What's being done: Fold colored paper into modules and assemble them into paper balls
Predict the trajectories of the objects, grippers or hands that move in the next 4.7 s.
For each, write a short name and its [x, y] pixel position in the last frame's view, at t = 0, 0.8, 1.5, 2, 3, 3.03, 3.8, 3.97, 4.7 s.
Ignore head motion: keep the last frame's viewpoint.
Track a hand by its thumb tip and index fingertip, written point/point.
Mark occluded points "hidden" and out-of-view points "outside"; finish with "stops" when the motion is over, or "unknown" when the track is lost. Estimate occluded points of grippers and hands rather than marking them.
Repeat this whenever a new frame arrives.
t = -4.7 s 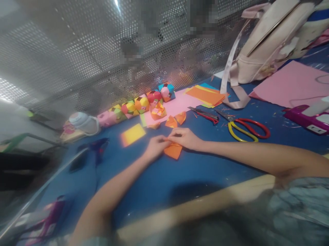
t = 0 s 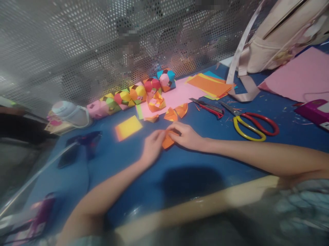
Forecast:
orange folded paper module: [168, 139] [167, 139] [167, 140] [167, 139] [167, 139] [167, 139] [160, 136] [159, 133] [156, 125]
left hand: [164, 133]/[168, 134] [163, 131]/[166, 132] [163, 132]/[166, 132] [164, 134]/[164, 132] [164, 138]/[165, 135] [164, 138]/[165, 136] [160, 136]/[164, 132] [159, 133]/[161, 127] [160, 130]/[161, 125]
right hand: [170, 133]/[167, 134] [169, 134]/[172, 136] [168, 134]/[170, 139] [168, 133]/[171, 136] [169, 137]/[173, 140] [169, 137]/[173, 140] [172, 121]/[171, 123] [176, 118]/[174, 118] [175, 112]/[171, 103]

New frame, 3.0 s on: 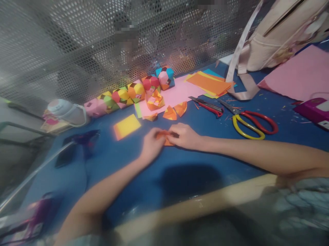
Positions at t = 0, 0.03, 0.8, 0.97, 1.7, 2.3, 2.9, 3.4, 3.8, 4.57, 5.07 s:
orange folded paper module: [166, 138] [166, 138] [159, 135] [158, 133] [155, 125] [154, 128] stops
yellow-orange folded paper module: [151, 118] [151, 118] [151, 118] [151, 118] [151, 118] [152, 118] [145, 118] [145, 120] [147, 124] [142, 123] [146, 122]
yellow-orange folded paper module: [181, 109] [181, 109] hidden hidden [176, 109] [179, 110] [167, 106] [155, 114] [155, 114] [153, 116] [154, 119]
left hand: [163, 137]/[164, 134] [163, 137]/[164, 135] [159, 135]/[163, 131] [158, 132]/[160, 126] [159, 129]/[160, 124] [153, 123]/[155, 117] [149, 123]/[146, 126] [150, 122]/[152, 121] [143, 117]/[151, 118] [138, 121]/[142, 115] unknown
right hand: [168, 136]/[172, 139] [168, 137]/[172, 139] [172, 120]/[171, 122] [175, 117]/[173, 117] [174, 111]/[170, 102] [180, 102]/[179, 105] [167, 97]/[170, 100] [158, 120]/[159, 117] [159, 121]/[155, 114] [160, 122]/[153, 120] [159, 125]/[151, 121]

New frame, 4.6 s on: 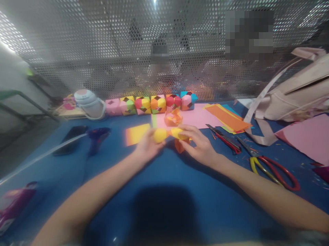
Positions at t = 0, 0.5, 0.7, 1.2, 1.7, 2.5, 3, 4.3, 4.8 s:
yellow-orange folded paper module: [161, 135] [165, 136] [167, 136] [172, 125] [192, 117] [191, 124] stops
yellow-orange folded paper module: [178, 133] [177, 136] [177, 135] [185, 125] [201, 120] [200, 126] stops
right hand: [182, 141]/[177, 137] [180, 143]/[174, 137] [179, 143]/[174, 136] [185, 130]/[184, 125] [197, 123]/[202, 118] [179, 145]/[173, 142] [167, 173]/[163, 172] [164, 164]/[161, 164] [145, 146]/[149, 142]

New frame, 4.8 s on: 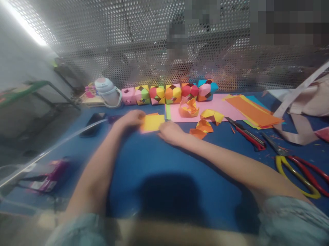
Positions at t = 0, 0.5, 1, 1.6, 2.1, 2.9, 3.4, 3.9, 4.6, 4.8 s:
yellow paper square: [153, 123] [154, 122] [159, 112] [159, 109] [158, 118] [157, 119] [154, 116] [156, 122] [156, 118] [156, 118]
orange paper square: hidden hidden hidden [151, 121] [136, 92] [148, 95] [149, 95] [160, 101] [211, 141] [211, 161]
right hand: [158, 134]/[161, 131] [164, 129]/[163, 132] [169, 114]/[165, 117] [170, 113]/[168, 114] [166, 125]/[161, 121] [144, 133]/[142, 133] [152, 121]/[153, 125] [169, 121]/[170, 119] [216, 142]/[211, 139] [219, 166]/[213, 168]

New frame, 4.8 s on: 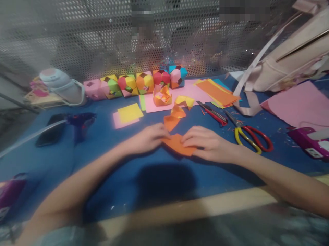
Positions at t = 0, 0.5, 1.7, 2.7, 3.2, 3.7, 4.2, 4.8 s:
yellow paper square: [130, 113] [130, 113] [130, 113] [128, 114] [149, 135] [167, 140] [179, 140] [179, 146]
orange paper square: [179, 145] [180, 140] [149, 128] [111, 103] [129, 115] stops
left hand: [165, 139]/[172, 142] [176, 148]/[175, 144] [142, 124]/[142, 127] [110, 100]/[113, 98] [123, 116]/[124, 118] [164, 131]/[164, 133] [169, 140]/[172, 132] [167, 142]/[174, 137]
right hand: [188, 148]/[184, 151] [186, 147]/[183, 151] [189, 135]/[183, 133] [140, 117]/[141, 119] [163, 132]/[163, 134] [186, 141]/[188, 143] [189, 136]/[189, 137] [193, 139]/[183, 134]

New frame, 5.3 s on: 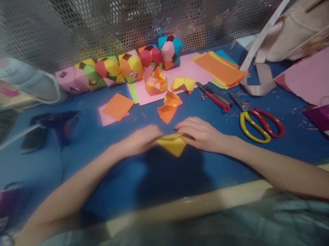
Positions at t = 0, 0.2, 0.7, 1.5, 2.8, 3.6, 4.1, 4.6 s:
yellow paper square: [173, 144] [172, 144] [171, 146] [173, 146] [180, 145] [181, 135] [180, 139] [174, 144]
left hand: [159, 139]/[163, 141] [157, 139]/[160, 143] [155, 139]/[155, 145] [156, 139]/[154, 144] [169, 153]/[167, 144] [167, 136]/[165, 135] [164, 135]/[165, 132] [159, 135]/[161, 138]
right hand: [183, 135]/[178, 136] [182, 140]/[177, 146] [181, 145]/[180, 149] [183, 146]/[181, 148] unknown

